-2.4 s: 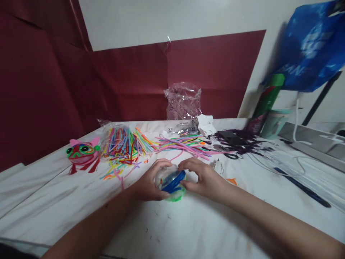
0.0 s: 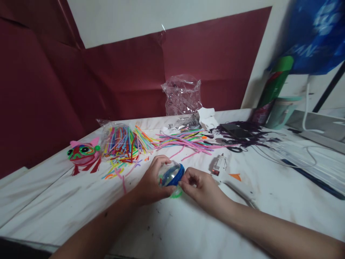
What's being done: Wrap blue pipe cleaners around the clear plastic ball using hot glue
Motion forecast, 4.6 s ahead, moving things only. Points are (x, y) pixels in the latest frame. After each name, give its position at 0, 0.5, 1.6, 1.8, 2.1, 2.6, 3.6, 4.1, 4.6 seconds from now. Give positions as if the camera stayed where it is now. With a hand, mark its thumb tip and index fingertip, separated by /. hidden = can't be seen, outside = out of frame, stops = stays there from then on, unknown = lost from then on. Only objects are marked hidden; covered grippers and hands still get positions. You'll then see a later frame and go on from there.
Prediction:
clear plastic ball with blue and green wrapping: (171, 178) (170, 178) (169, 178) (169, 178) (168, 178) (167, 177) (157, 172) (157, 170) (156, 167)
white hot glue gun: (221, 174) (221, 174) (221, 174) (221, 174) (221, 174) (221, 174) (216, 174) (224, 174) (244, 175)
left hand: (176, 187)/(171, 164) (176, 184)/(169, 163) (173, 181)/(166, 162) (173, 181)/(165, 162) (172, 181)/(166, 162) (172, 178)/(165, 161) (158, 172)/(157, 157) (159, 169)/(158, 154) (156, 163)/(154, 151)
right hand: (183, 183)/(187, 188) (182, 182)/(185, 185) (183, 185)/(172, 180) (182, 186)/(171, 180) (182, 188)/(171, 180) (185, 183)/(175, 179) (220, 171)/(221, 171) (250, 185)/(235, 181) (265, 182)/(261, 183)

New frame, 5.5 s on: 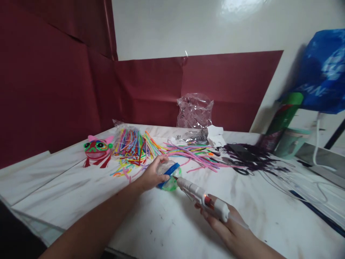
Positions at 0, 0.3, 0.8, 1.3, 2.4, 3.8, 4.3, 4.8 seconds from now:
clear plastic ball with blue and green wrapping: (169, 176) (170, 176) (170, 176) (170, 176) (170, 176) (164, 168) (162, 165) (160, 160)
white hot glue gun: (207, 200) (205, 199) (206, 202) (206, 202) (207, 200) (231, 186) (260, 196) (255, 195)
left hand: (171, 178)/(168, 162) (171, 179)/(170, 162) (170, 180)/(169, 162) (171, 180)/(170, 162) (171, 180)/(170, 162) (160, 163)/(159, 156) (156, 159)/(157, 152) (161, 164)/(154, 145)
right hand: (204, 212)/(201, 215) (203, 209)/(200, 213) (202, 211)/(200, 214) (202, 212)/(200, 214) (204, 208)/(203, 216) (237, 197)/(232, 194) (274, 208)/(258, 197) (249, 189)/(242, 184)

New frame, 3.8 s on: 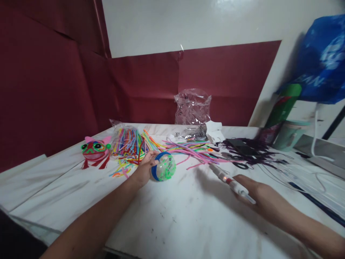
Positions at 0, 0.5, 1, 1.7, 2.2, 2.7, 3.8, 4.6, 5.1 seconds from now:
clear plastic ball with blue and green wrapping: (163, 167) (161, 164) (158, 158) (170, 169) (129, 138) (103, 133) (104, 134) (101, 135) (167, 174)
white hot glue gun: (230, 181) (259, 189) (254, 188) stops
blue pipe cleaner: hidden hidden hidden hidden hidden hidden hidden (142, 139) (163, 157)
left hand: (159, 162)/(157, 155) (154, 158)/(155, 151) (159, 163)/(151, 144) (169, 178)/(167, 155) (114, 134)/(120, 128) (86, 134)/(91, 127) (88, 135)/(93, 131) (87, 136)/(90, 135) (168, 175)/(165, 160)
right hand: (237, 192)/(232, 189) (273, 200)/(257, 190) (248, 183)/(241, 179) (179, 180)/(176, 162) (212, 126)/(215, 132) (155, 147)/(155, 145) (143, 149)/(143, 146) (150, 133)/(151, 135) unknown

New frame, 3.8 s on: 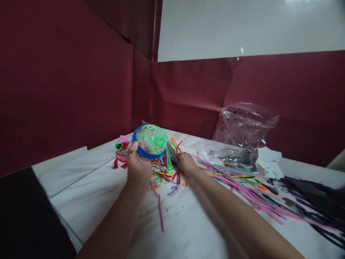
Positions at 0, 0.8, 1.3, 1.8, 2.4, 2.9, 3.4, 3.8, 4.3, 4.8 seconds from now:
clear plastic ball with blue and green wrapping: (150, 142) (146, 142) (223, 219) (214, 219) (221, 226) stops
blue pipe cleaner: hidden (182, 152) (224, 194) hidden outside outside outside hidden hidden hidden
left hand: (136, 141)/(140, 135) (133, 141)/(135, 139) (228, 223)/(216, 192) (225, 232)/(217, 195) (228, 238)/(223, 201) (226, 237)/(222, 200) (228, 239)/(223, 201) (229, 237)/(223, 202) (228, 238)/(221, 201) (228, 240)/(222, 201)
right hand: (174, 160)/(175, 156) (194, 148)/(194, 150) unknown

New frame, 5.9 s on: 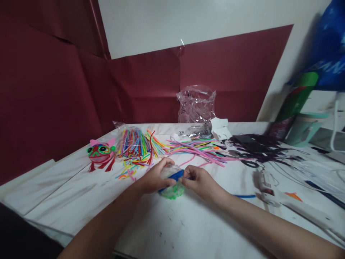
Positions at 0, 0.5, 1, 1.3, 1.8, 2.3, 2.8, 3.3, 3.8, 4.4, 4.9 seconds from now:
blue pipe cleaner: (237, 196) (230, 194) (228, 193) (235, 197) (235, 197) (236, 197) (236, 197) (237, 197) (236, 196) (237, 191) (201, 163)
left hand: (176, 182)/(175, 166) (172, 185)/(173, 165) (171, 185)/(173, 164) (173, 185)/(174, 165) (173, 185)/(173, 164) (168, 172)/(173, 163) (170, 185)/(173, 164) (166, 185)/(173, 164) (171, 186)/(172, 163) (170, 188)/(172, 163) (169, 188)/(171, 163)
right hand: (180, 180)/(188, 181) (180, 180)/(187, 180) (180, 178)/(185, 181) (180, 178)/(186, 180) (180, 177)/(186, 179) (178, 176)/(185, 178) (179, 176)/(186, 178) (178, 176)/(186, 178) (178, 177)/(186, 179) (181, 176)/(187, 179) (195, 164)/(199, 169)

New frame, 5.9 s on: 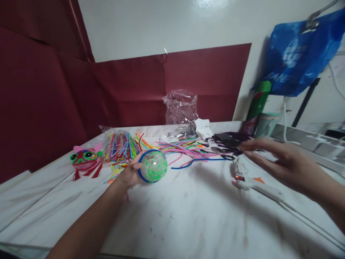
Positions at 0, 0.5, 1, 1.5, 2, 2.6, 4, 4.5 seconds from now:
clear plastic ball with blue and green wrapping: (153, 166) (149, 161) (147, 158) (154, 166) (157, 170) (160, 174) stops
white hot glue gun: (245, 181) (245, 181) (252, 184) (204, 162) (194, 184) (192, 186) stops
left hand: (143, 165)/(151, 153) (134, 157)/(144, 151) (133, 155)/(143, 148) (150, 161)/(150, 155) unknown
right hand: (244, 155)/(240, 151) (254, 189)/(249, 178) (265, 191)/(254, 188) (197, 172)/(191, 177) (193, 193)/(191, 195) (193, 195)/(195, 200) stops

